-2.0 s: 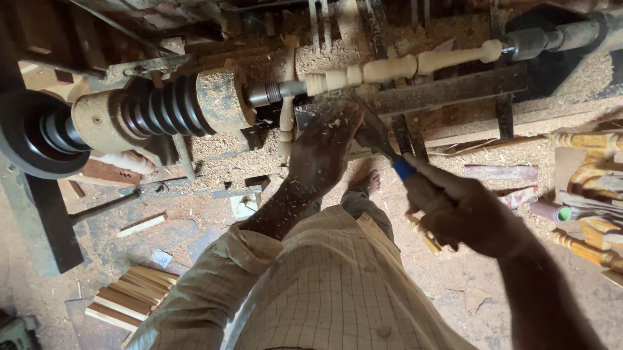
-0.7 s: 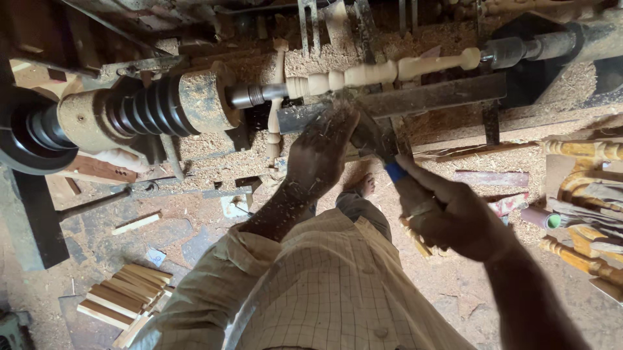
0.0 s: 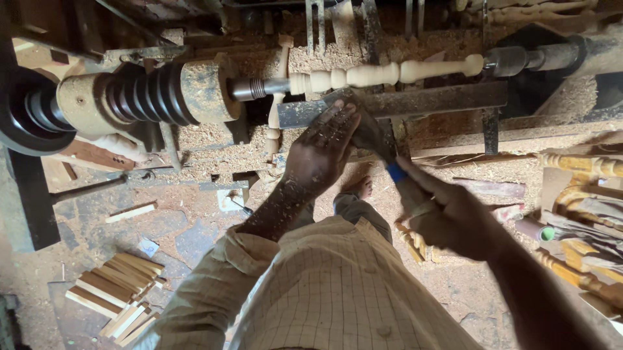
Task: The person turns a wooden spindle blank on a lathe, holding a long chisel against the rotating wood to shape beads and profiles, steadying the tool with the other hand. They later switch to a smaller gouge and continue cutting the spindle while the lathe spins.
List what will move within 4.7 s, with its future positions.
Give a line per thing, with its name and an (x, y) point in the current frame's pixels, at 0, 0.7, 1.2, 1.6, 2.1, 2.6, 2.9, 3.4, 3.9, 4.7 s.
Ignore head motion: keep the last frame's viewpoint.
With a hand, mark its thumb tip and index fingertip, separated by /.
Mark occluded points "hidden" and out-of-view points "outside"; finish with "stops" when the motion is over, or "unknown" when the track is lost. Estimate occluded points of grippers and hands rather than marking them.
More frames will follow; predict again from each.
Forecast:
wide flat chisel with blue-banded wooden handle: (393, 169) (367, 179) (351, 179) (332, 175) (328, 175) (354, 176) (325, 172) (303, 167) (434, 216) (392, 177)
left hand: (356, 141)/(357, 117) (348, 133)/(367, 115) (348, 133)/(365, 118) (344, 134)/(359, 115) (351, 132)/(363, 116) (353, 126)/(371, 111) (331, 138)/(350, 115) (335, 141)/(347, 116) (280, 97)/(278, 75) (375, 157)/(384, 131)
right hand: (413, 219)/(406, 157) (357, 237)/(381, 175) (324, 226)/(359, 175) (294, 221)/(343, 166) (284, 217)/(334, 157) (325, 228)/(359, 154) (290, 212)/(340, 157) (261, 206)/(319, 155) (401, 269)/(431, 200) (386, 219)/(401, 159)

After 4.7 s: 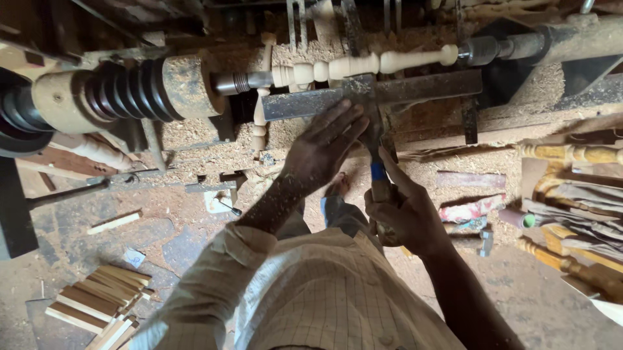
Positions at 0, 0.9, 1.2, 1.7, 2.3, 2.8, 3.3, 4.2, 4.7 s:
wide flat chisel with blue-banded wooden handle: (377, 167) (338, 172) (331, 171) (338, 173) (378, 168) (378, 166) (378, 165) (394, 176) (425, 156)
left hand: (360, 150)/(367, 123) (333, 146)/(347, 119) (329, 139)/(345, 120) (333, 140)/(346, 122) (358, 132)/(364, 113) (343, 135)/(362, 112) (349, 126)/(366, 113) (373, 141)/(379, 124) (383, 131)/(388, 109)
right hand: (373, 209)/(385, 150) (312, 207)/(348, 156) (302, 202)/(340, 152) (306, 202)/(347, 154) (374, 203)/(378, 147) (380, 201)/(380, 145) (377, 200)/(380, 144) (395, 221)/(399, 161) (442, 190)/(437, 150)

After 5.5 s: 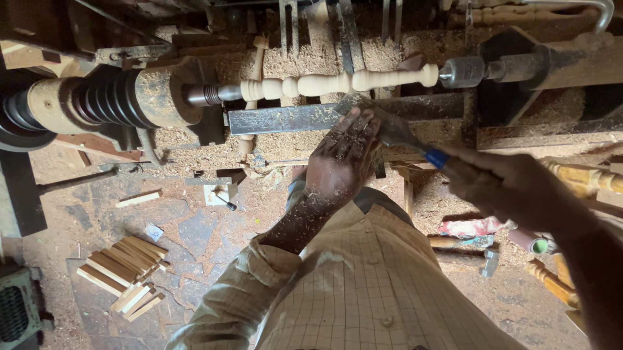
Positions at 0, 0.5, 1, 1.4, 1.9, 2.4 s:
wide flat chisel with blue-banded wooden handle: (432, 155) (400, 179) (391, 187) (395, 188) (374, 191) (333, 182)
left hand: (376, 146)/(373, 122) (360, 151)/(364, 126) (362, 159)/(364, 132) (374, 150)/(385, 126) (367, 146)/(381, 131) (352, 148)/(368, 129)
right hand: (458, 188)/(447, 158) (411, 220)/(417, 174) (397, 232)/(411, 189) (386, 227)/(408, 191) (352, 232)/(383, 195) (290, 208)/(344, 173)

